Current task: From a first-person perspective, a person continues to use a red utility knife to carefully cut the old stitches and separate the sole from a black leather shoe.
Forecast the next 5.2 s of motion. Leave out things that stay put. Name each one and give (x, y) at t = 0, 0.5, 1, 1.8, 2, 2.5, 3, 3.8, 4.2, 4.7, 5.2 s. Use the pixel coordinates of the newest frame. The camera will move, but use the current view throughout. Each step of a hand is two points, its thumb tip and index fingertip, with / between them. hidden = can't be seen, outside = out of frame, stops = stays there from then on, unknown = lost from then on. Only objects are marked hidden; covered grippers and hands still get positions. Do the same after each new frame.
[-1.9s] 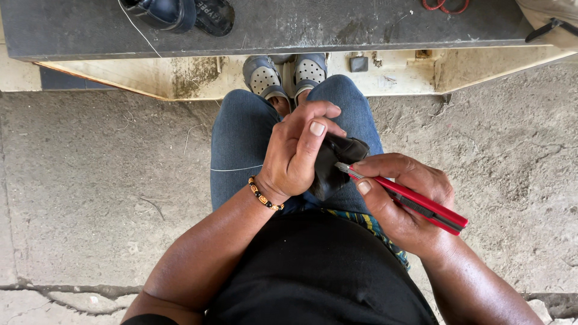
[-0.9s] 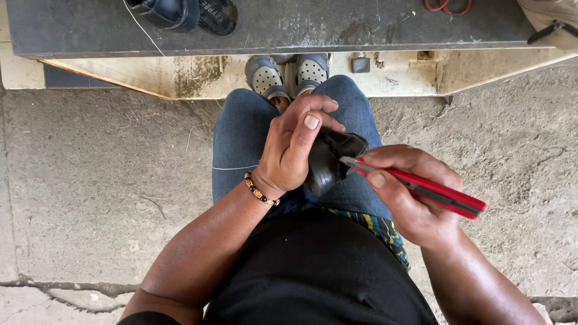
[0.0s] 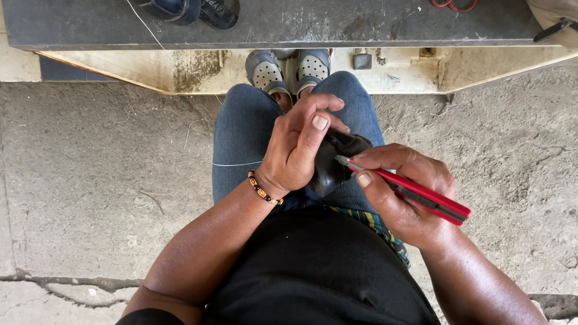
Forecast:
black leather shoe: (336, 159) (335, 157) (336, 156) (311, 134) (306, 131) (318, 151) (323, 130) (314, 127) stops
red utility knife: (408, 190) (407, 207) (408, 210) (432, 188) (412, 188) (437, 169) (397, 96) (395, 140) (395, 139) (396, 149) (397, 162)
left hand: (320, 116)/(341, 103) (318, 116)/(337, 103) (314, 114)/(337, 102) (249, 88)/(291, 82) (262, 135)/(292, 91) (329, 183)/(292, 131) (340, 156)/(337, 134) (326, 141)/(327, 127) stops
right hand: (363, 168)/(361, 158) (363, 193)/(360, 181) (365, 197)/(362, 185) (403, 187)/(390, 169) (394, 187)/(376, 174) (427, 166)/(402, 154) (383, 90)/(364, 75) (366, 124)/(366, 116) (367, 123)/(366, 116) (367, 132)/(366, 122) (365, 147)/(366, 138)

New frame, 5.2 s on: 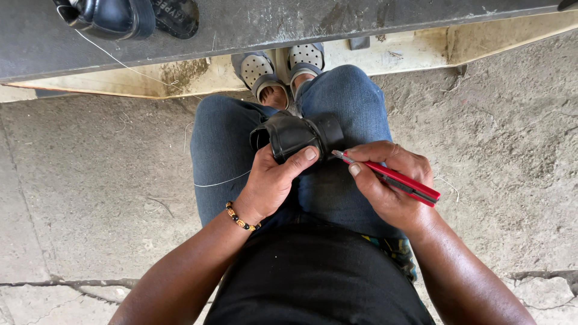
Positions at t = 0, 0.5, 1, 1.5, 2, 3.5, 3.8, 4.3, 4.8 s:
black leather shoe: (298, 137) (296, 136) (293, 138) (297, 150) (298, 149) (317, 151) (309, 161) (286, 164) (305, 173)
red utility knife: (389, 177) (396, 160) (386, 160) (406, 143) (401, 144) (392, 182) (417, 175) (444, 178) (439, 180)
left hand: (311, 153)/(311, 134) (311, 153)/(310, 136) (302, 142)/(306, 140) (309, 183)/(305, 125) (305, 179)/(313, 119) (311, 153)/(323, 126) (322, 191)/(326, 124) (299, 171)/(295, 83) (321, 196)/(325, 123)
right hand: (352, 161)/(353, 152) (361, 138)/(357, 125) (351, 138)/(348, 133) (382, 131)/(376, 122) (373, 132)/(370, 120) (355, 163)/(354, 153) (376, 160)/(372, 148) (407, 161)/(395, 141) (403, 161)/(392, 142)

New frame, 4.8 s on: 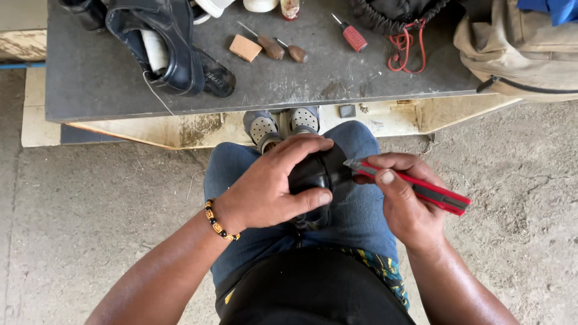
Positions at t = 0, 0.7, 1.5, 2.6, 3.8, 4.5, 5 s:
black leather shoe: (316, 179) (316, 195) (317, 198) (314, 198) (283, 179) stops
red utility knife: (410, 186) (403, 202) (399, 202) (394, 226) (348, 167) (352, 174) (355, 177)
left hand: (328, 196)/(330, 145) (333, 137)/(341, 165) (330, 141)/(340, 165) (328, 137)/(334, 167) (275, 105)/(293, 134) stops
right hand: (384, 173)/(376, 162) (366, 187)/(365, 176) (356, 187)/(354, 176) (359, 206)/(361, 200) (310, 157)/(309, 148) (317, 164)/(318, 158) (321, 169)/(321, 161)

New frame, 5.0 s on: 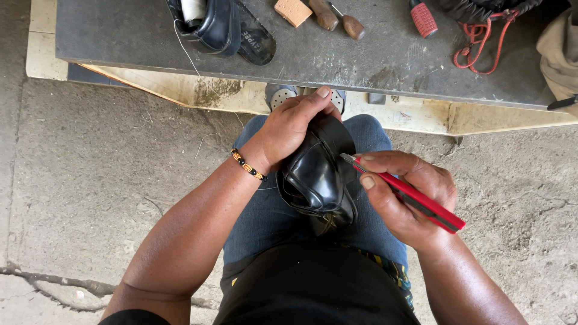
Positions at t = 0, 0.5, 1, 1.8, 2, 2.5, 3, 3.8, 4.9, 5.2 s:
black leather shoe: (319, 173) (323, 207) (343, 221) (350, 237) (351, 235) (354, 229) (353, 228) (345, 218) (338, 172) (337, 168)
red utility knife: (406, 192) (480, 204) (476, 247) (477, 265) (479, 260) (476, 261) (470, 271) (458, 251) (442, 201) (425, 194)
left hand: (328, 90)/(338, 124) (352, 193)/(357, 166) (366, 159)/(369, 184) (379, 173)/(380, 199) (384, 171)/(377, 198) (384, 166)/(382, 190) (380, 164)/(380, 188) (373, 152)/(373, 181) (332, 206)/(341, 145) (352, 202)/(318, 142)
right hand: (367, 175)/(368, 166) (445, 186)/(441, 170) (423, 229)/(418, 210) (410, 232)/(406, 224) (412, 227)/(404, 216) (413, 231)/(413, 222) (414, 240)/(414, 229) (411, 231)/(413, 219) (417, 188)/(413, 167) (394, 182)/(396, 164)

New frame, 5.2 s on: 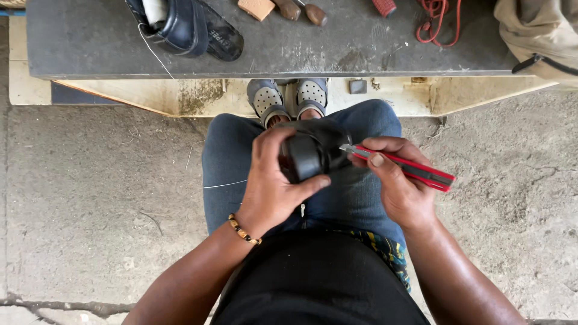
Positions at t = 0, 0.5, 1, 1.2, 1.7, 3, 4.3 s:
black leather shoe: (312, 151) (306, 168) (309, 167) stops
red utility knife: (400, 166) (378, 181) (361, 184) (360, 184) (363, 192) (363, 197) (360, 193)
left hand: (331, 181)/(292, 127) (294, 188)/(284, 149) (307, 188)/(293, 159) (306, 188)/(292, 159) (309, 191)/(294, 162) (306, 189)/(295, 159) (306, 186)/(295, 157)
right hand: (370, 158)/(370, 141) (338, 172)/(340, 160) (331, 171)/(331, 163) (330, 171)/(329, 164) (333, 179)/(332, 171) stops

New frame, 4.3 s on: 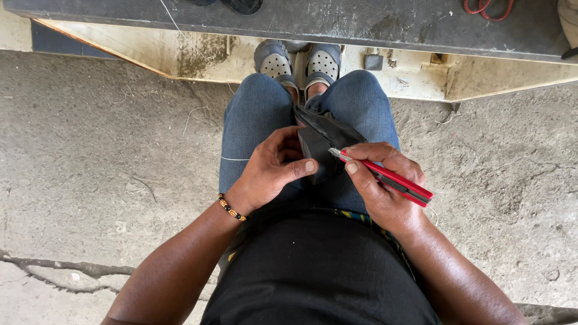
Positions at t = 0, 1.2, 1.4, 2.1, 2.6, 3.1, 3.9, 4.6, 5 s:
black leather shoe: (325, 144) (326, 140) (325, 125) (327, 129) (329, 130) (323, 130) (324, 128) (287, 159) (278, 165)
red utility knife: (383, 176) (389, 180) (392, 154) (385, 160) (392, 179) (412, 171) (398, 171) (406, 152) (419, 176)
left hand: (320, 164)/(307, 131) (316, 157)/(303, 126) (312, 131)/(303, 113) (315, 138)/(304, 120) (314, 135)/(303, 116) (300, 127)/(292, 106) (313, 152)/(292, 107) (287, 99)/(317, 91) (297, 201)/(309, 85)
right hand: (351, 160)/(352, 152) (358, 164)/(360, 155) (360, 137)/(363, 128) (349, 144)/(351, 136) (356, 164)/(356, 158) (380, 156)/(381, 147) (365, 154)/(358, 145) (398, 143)/(380, 131) (407, 174)/(384, 158)

